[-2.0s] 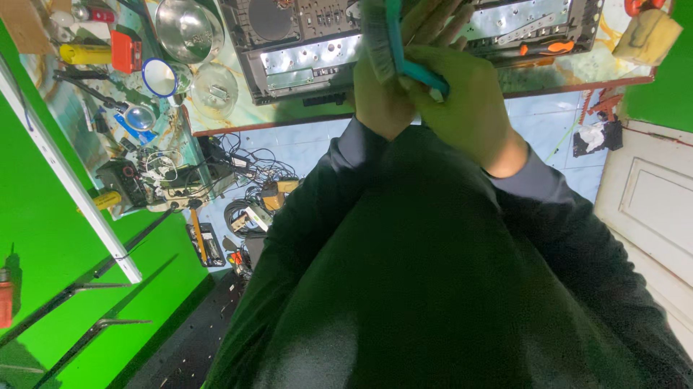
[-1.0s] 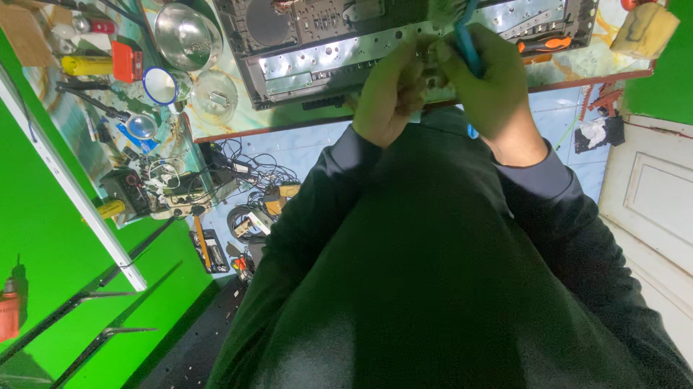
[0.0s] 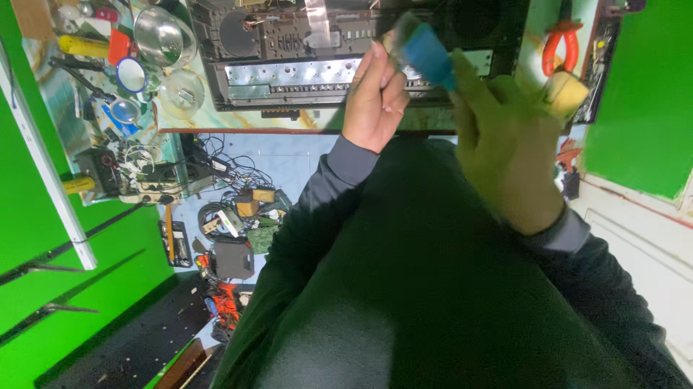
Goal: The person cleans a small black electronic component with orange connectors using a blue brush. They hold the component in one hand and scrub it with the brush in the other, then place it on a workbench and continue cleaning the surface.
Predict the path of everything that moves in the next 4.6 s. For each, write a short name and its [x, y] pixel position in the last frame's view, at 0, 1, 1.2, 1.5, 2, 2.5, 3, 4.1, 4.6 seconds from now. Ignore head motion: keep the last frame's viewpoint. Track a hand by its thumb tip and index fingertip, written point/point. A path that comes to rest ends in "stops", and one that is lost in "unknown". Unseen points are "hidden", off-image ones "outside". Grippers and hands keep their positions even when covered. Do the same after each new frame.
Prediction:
blue scrub brush: [431, 58] [473, 66] [518, 35] [510, 52] [505, 51] [482, 50] [475, 38] [519, 29] [491, 37]
small electronic component: [387, 42] [425, 35] [430, 34] [437, 48] [443, 47] hidden hidden [453, 33] [474, 75]
left hand: [372, 49]/[393, 34] [405, 41]/[430, 30] [417, 45]/[433, 20] [428, 53]/[446, 34] [431, 53]/[449, 34] [442, 55]/[450, 34] [431, 56]/[439, 32] [437, 37]/[451, 10] [463, 60]/[474, 67]
right hand: [457, 98]/[458, 63] [502, 91]/[498, 57] [542, 73]/[539, 45] [536, 88]/[531, 66] [530, 90]/[523, 64] [510, 94]/[510, 61] [504, 86]/[501, 47] [512, 70]/[526, 34] [489, 62]/[502, 41]

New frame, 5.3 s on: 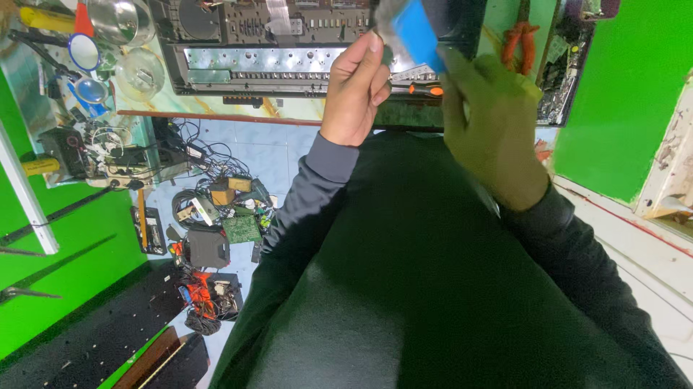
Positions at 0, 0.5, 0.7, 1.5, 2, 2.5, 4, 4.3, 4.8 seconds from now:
blue scrub brush: [418, 38] [412, 47] [402, 66] [392, 76] [265, 99] [189, 109] [226, 109] [234, 112] [236, 86]
small electronic component: [400, 56] [391, 37] [387, 30] [384, 100] [270, 124] hidden hidden hidden [247, 109]
left hand: [373, 42]/[389, 49] [378, 38]/[387, 15] [375, 37]/[382, 12] [381, 97]/[394, 96] [268, 119]/[282, 116] [217, 124]/[221, 123] [228, 82]/[255, 79] [253, 105]/[253, 84] [235, 101]/[250, 97]
right hand: [450, 80]/[443, 50] [446, 92]/[438, 61] [434, 101]/[427, 74] [386, 100]/[398, 87] [265, 130]/[276, 112] [202, 131]/[207, 115] [232, 124]/[230, 110] [238, 123]/[237, 113] [231, 102]/[231, 99]

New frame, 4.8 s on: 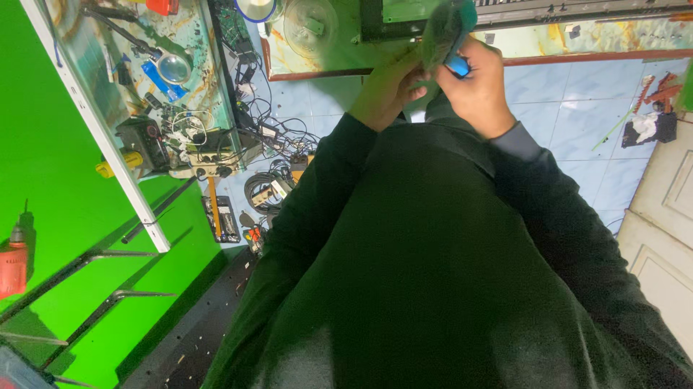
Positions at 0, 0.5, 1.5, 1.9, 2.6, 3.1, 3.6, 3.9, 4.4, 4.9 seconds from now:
blue scrub brush: [453, 41] [437, 40] [481, 14] [560, 5] [643, 13] [623, 28] [648, 3] [644, 8] [637, 6] outside
small electronic component: [424, 73] [400, 37] [426, 18] [475, 22] [572, 29] [569, 13] [577, 14] outside [583, 6] [583, 20]
left hand: [413, 66]/[425, 59] [395, 37]/[406, 37] [426, 17]/[432, 12] [488, 2]/[486, 6] [564, 18]/[569, 19] [566, 10]/[568, 13] [579, 11]/[578, 9] [566, 5]/[572, 0] [576, 12]/[579, 5] [577, 27]/[580, 15]
right hand: [440, 63]/[442, 59] [456, 78]/[450, 44] [492, 61]/[489, 24] [575, 49]/[571, 15] [649, 55]/[646, 20] [641, 64]/[632, 32] [662, 44]/[656, 13] [657, 46]/[655, 15] [644, 51]/[640, 21] [658, 45]/[654, 17]

